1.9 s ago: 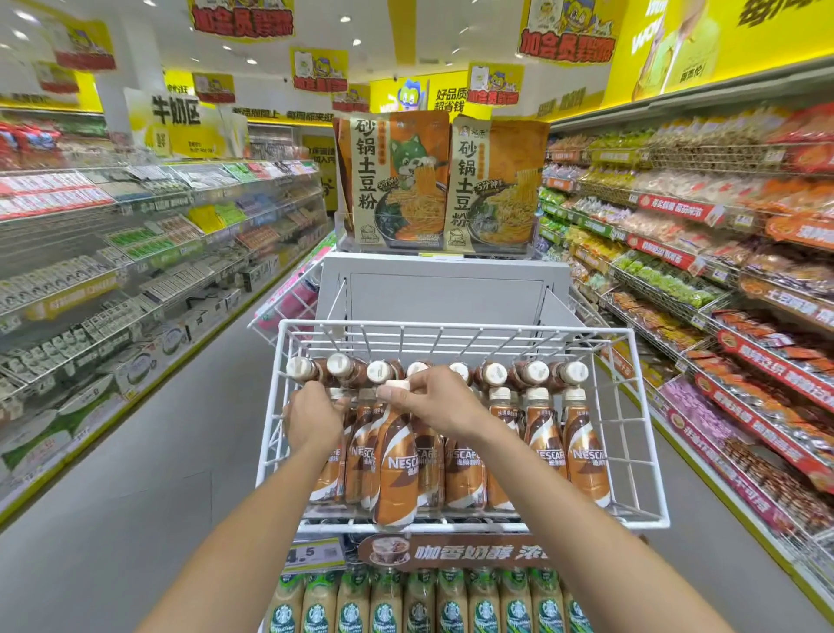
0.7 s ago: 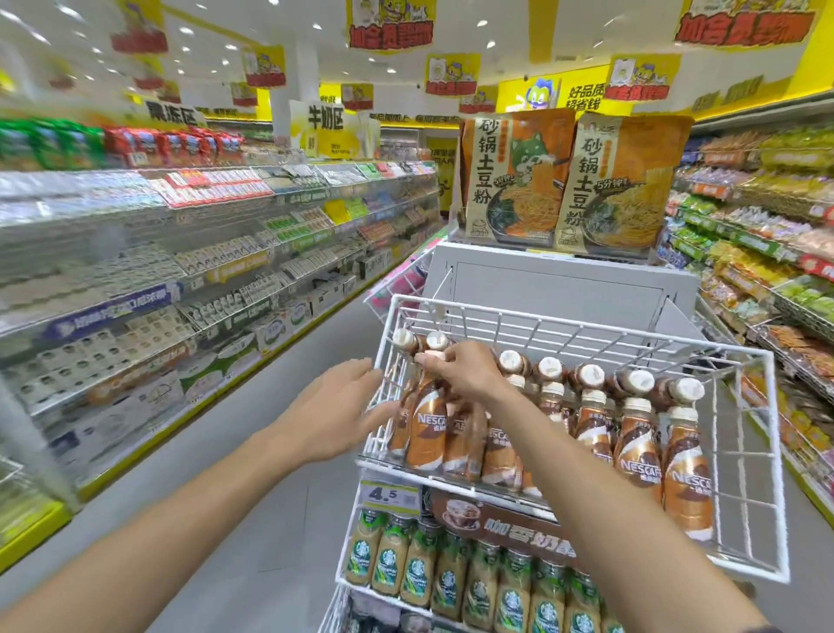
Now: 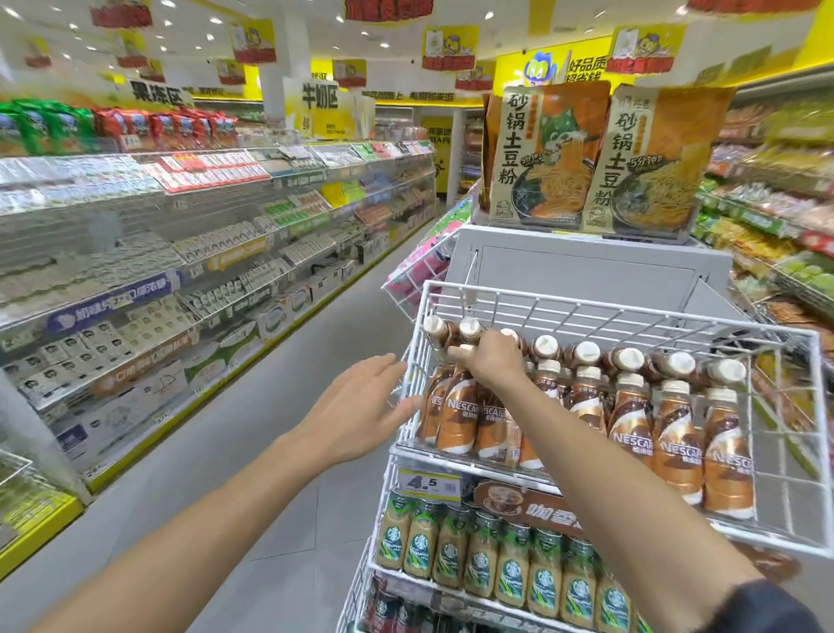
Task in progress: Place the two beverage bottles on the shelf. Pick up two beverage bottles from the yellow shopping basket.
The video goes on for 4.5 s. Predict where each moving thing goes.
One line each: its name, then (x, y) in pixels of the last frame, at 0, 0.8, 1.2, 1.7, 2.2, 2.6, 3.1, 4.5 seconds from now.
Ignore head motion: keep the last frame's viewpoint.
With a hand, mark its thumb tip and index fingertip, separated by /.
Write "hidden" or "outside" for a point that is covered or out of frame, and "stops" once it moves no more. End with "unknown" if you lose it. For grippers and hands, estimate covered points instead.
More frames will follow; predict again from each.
brown Nescafe coffee bottle: (459, 407) (507, 410) stops
left hand: (421, 398)/(400, 373) (654, 552)/(572, 467) outside unknown
right hand: (450, 350)/(478, 362) (712, 552)/(709, 484) outside unknown

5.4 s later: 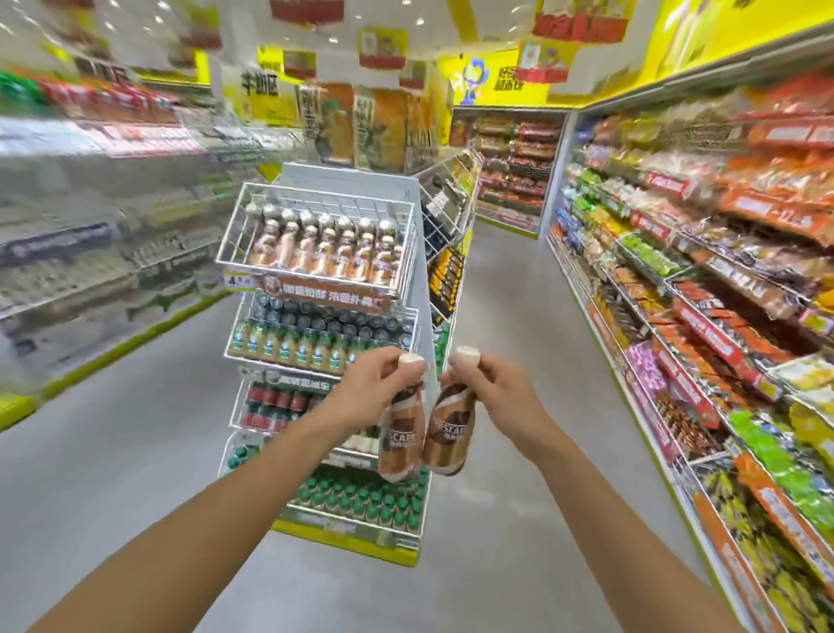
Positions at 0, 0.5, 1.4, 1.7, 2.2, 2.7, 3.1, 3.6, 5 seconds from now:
brown Nescafe coffee bottle: (403, 427) (322, 310) (347, 256) (351, 262) stops
brown Nescafe coffee bottle: (451, 420) (353, 306) (366, 255) (367, 257) stops
left hand: (420, 367)/(416, 380) (340, 265)/(337, 280) (358, 220)/(359, 233) (361, 231)/(358, 243) (365, 234)/(346, 235) (368, 215)/(358, 216) (520, 333)/(532, 314) outside/(826, 625) outside
right hand: (457, 357)/(450, 376) (359, 263)/(357, 281) (368, 226)/(366, 238) (368, 237)/(371, 242) (368, 238)/(379, 242) (381, 224)/(395, 229) (559, 332)/(592, 334) outside outside

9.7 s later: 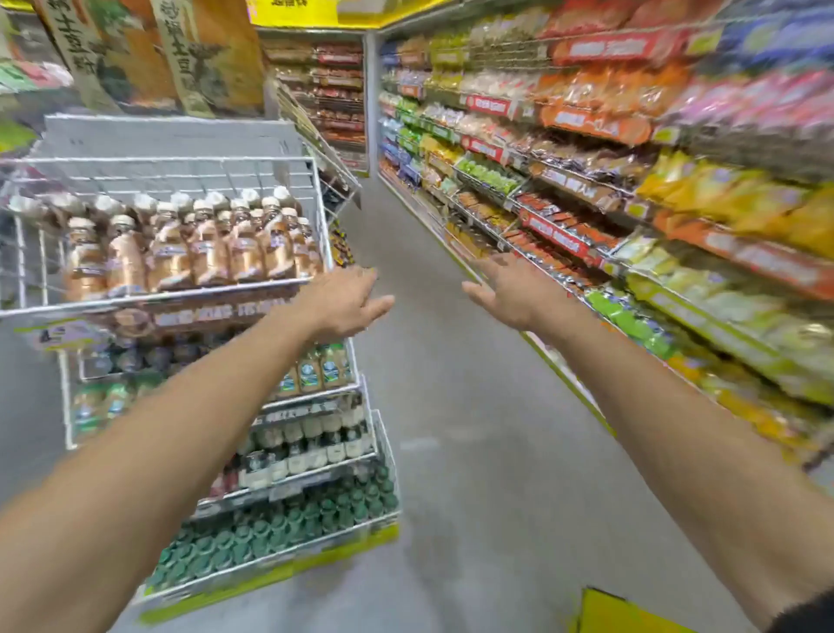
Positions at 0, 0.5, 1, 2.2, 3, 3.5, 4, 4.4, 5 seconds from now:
brown Nescafe coffee bottle: hidden outside outside outside (806, 570) (592, 532) (102, 411) (21, 276) (69, 253)
brown Nescafe coffee bottle: hidden outside outside outside outside (675, 508) (179, 371) (89, 267) (123, 252)
left hand: (394, 299)/(365, 295) (719, 442)/(683, 406) outside/(783, 595) outside (769, 553)/(765, 544) (552, 460)/(536, 442) (83, 347)/(86, 361) (19, 228)/(23, 240) (83, 213)/(84, 234)
right hand: (462, 284)/(473, 262) outside outside outside (829, 526)/(821, 516) (639, 420)/(629, 408) (144, 293)/(132, 284) (63, 205)/(67, 207) (98, 202)/(119, 201)

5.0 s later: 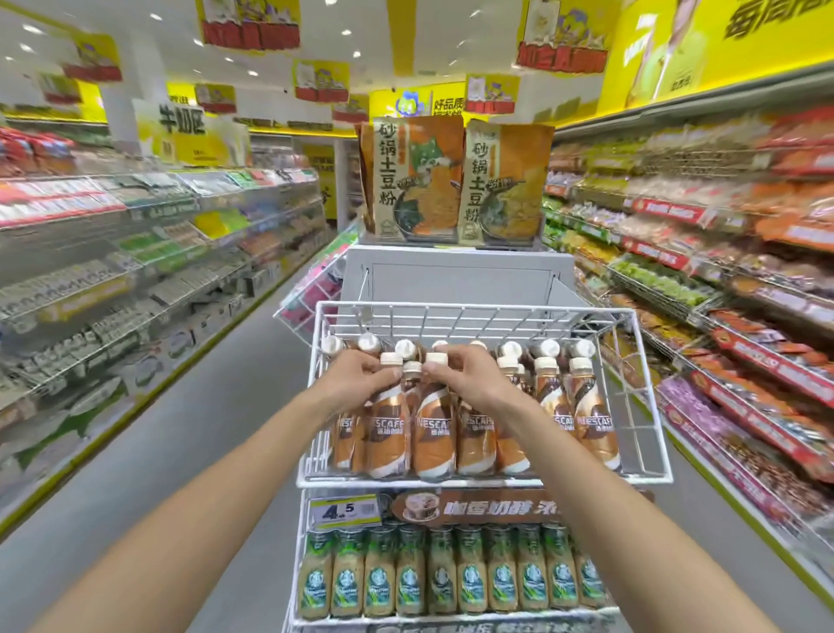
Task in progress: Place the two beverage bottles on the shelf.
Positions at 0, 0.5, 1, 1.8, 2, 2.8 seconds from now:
brown Nescafe coffee bottle: (387, 423) (386, 419) (388, 422) (397, 418) (402, 418) (416, 421)
right hand: (422, 362)/(426, 353) (420, 372)/(438, 377) (429, 359)/(443, 355) (573, 368)/(601, 390) (574, 368)/(604, 390) (573, 366)/(583, 386)

